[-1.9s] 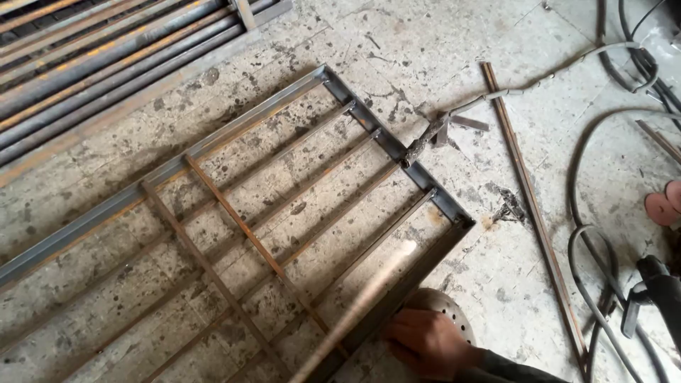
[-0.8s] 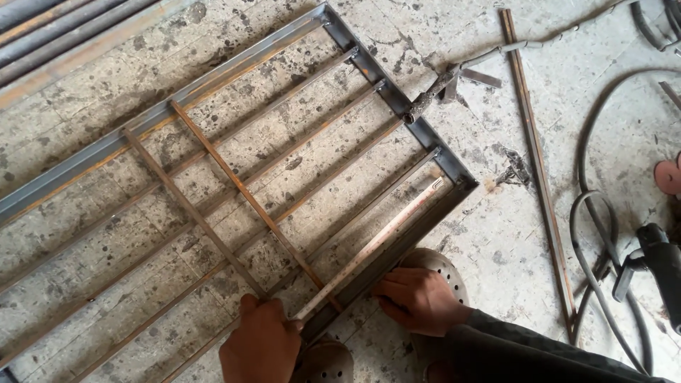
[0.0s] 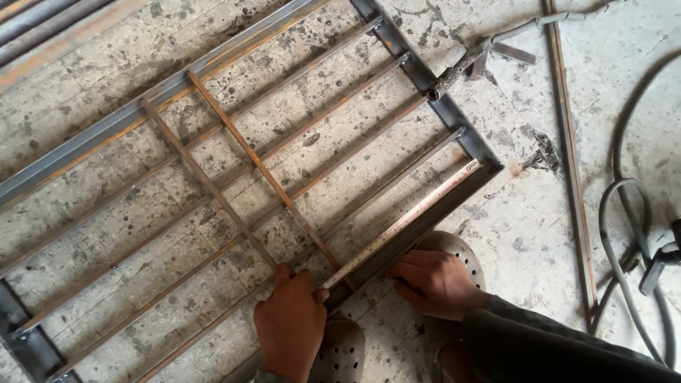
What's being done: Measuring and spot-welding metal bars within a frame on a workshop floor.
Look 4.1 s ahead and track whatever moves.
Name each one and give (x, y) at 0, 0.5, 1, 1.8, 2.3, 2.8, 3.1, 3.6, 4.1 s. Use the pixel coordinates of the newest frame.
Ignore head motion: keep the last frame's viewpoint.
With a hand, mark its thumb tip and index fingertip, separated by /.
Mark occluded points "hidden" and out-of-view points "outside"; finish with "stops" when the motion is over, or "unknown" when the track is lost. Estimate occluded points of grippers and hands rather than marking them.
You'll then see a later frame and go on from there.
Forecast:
right hand: (398, 285)/(392, 274) (397, 284)/(394, 274) (386, 268)/(383, 262) (334, 243)/(328, 240) (331, 237)/(327, 236) (329, 233)/(328, 232) (322, 260)/(329, 247) stops

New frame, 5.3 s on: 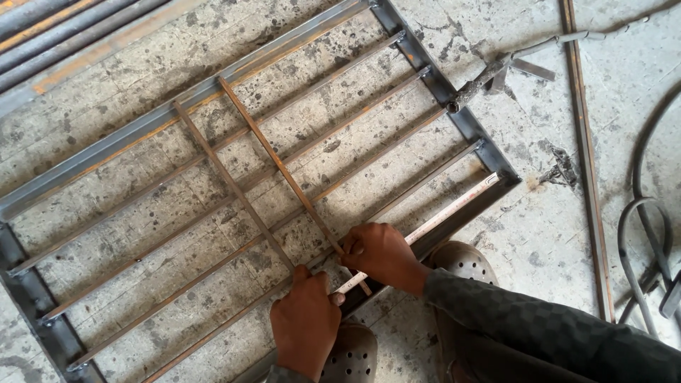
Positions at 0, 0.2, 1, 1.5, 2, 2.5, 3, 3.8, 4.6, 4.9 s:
tape measure: (410, 239) (410, 240) (179, 250) (357, 278) (336, 298) (345, 304) stops
short brown metal bar: (248, 207) (248, 207) (248, 207) (248, 207) (248, 207) (260, 217) (259, 220) (255, 224) (264, 218) (265, 218)
left hand: (343, 298)/(323, 301) (343, 298)/(323, 301) (314, 278)/(314, 267) (277, 330)/(290, 322) (281, 310)/(294, 315) (301, 269)/(292, 271) (297, 269)/(287, 266) (297, 272)/(291, 276) (299, 271)/(293, 270) (300, 271)/(294, 271)
right hand: (343, 261)/(349, 252) (343, 262)/(349, 253) (331, 297)/(323, 269) (461, 212)/(466, 206) (417, 241)/(426, 240) (422, 249)/(430, 245) (425, 247)/(431, 245) stops

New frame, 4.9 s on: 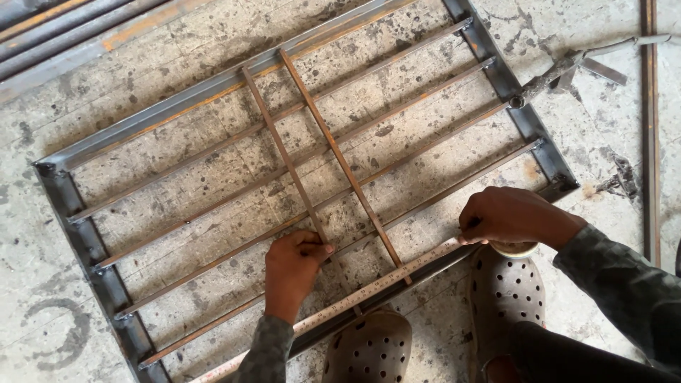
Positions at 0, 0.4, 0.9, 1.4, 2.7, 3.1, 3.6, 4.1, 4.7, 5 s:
tape measure: (372, 288) (373, 289) (370, 288) (371, 288) (392, 281) (426, 263) (445, 234) (439, 237) (448, 227) (459, 206)
left hand: (331, 247)/(325, 246) (334, 246)/(325, 242) (332, 247)/(325, 244) (332, 248)/(323, 247) (334, 251)/(323, 253) (335, 252)/(323, 254) (333, 249)/(324, 252) (333, 250)/(322, 252) (327, 248)/(315, 242) (436, 288)/(391, 208)
right hand: (462, 241)/(472, 237) (463, 241)/(473, 240) (459, 241)/(472, 239) (459, 242)/(471, 240) (459, 253)/(456, 256) (463, 248)/(470, 254) (475, 221)/(491, 230) (461, 224)/(488, 231) (486, 216)/(496, 229) (452, 254)/(435, 253)

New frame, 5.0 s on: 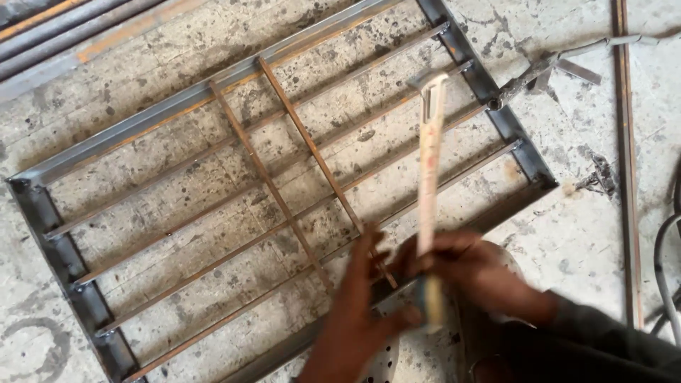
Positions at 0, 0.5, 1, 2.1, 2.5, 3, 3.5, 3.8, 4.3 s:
tape measure: (428, 218) (395, 269) (387, 267) stops
left hand: (408, 302)/(362, 224) (310, 325)/(297, 328) (318, 309)/(307, 330) (321, 313)/(314, 341) stops
right hand: (424, 265)/(408, 265) (417, 251)/(407, 261) (398, 251)/(398, 253) (364, 261)/(374, 255) stops

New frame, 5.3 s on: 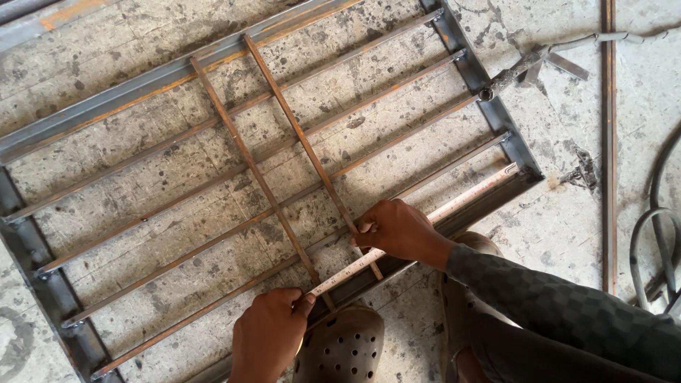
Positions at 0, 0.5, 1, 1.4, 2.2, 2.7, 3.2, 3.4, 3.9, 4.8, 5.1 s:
tape measure: (377, 253) (377, 254) (377, 254) (376, 254) (385, 252) (239, 258) (337, 274) (330, 281) (324, 283) (329, 279) (329, 280)
left hand: (310, 296)/(301, 315) (311, 297)/(300, 314) (309, 296)/(301, 317) (309, 295)/(298, 321) (307, 298)/(298, 315) (317, 294)/(338, 298) (264, 315)/(283, 303) (282, 322)/(307, 315) (281, 258)/(283, 257) (302, 248)/(294, 246) (302, 249)/(294, 246)
right hand: (354, 244)/(364, 238) (355, 246)/(366, 240) (354, 246)/(365, 240) (354, 246)/(367, 241) (366, 226)/(368, 224) (356, 292)/(342, 246) (431, 209)/(439, 205) (427, 210)/(435, 208) (420, 226)/(426, 222) stops

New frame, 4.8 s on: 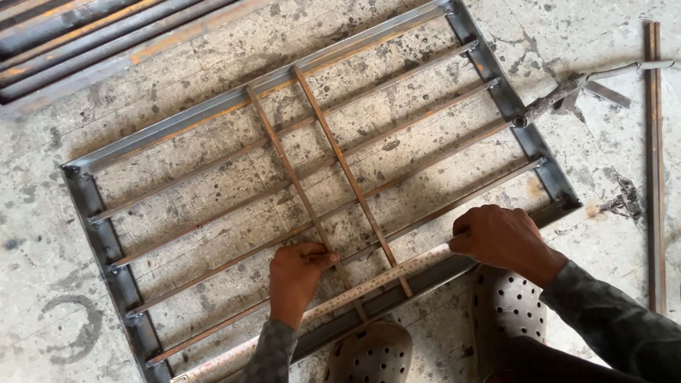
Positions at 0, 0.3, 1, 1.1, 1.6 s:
tape measure: (362, 289) (362, 290) (449, 248) stops
right hand: (454, 243)/(462, 243) (454, 246)/(462, 243) (496, 225)/(508, 229) (494, 225)/(506, 227) (491, 224)/(500, 221)

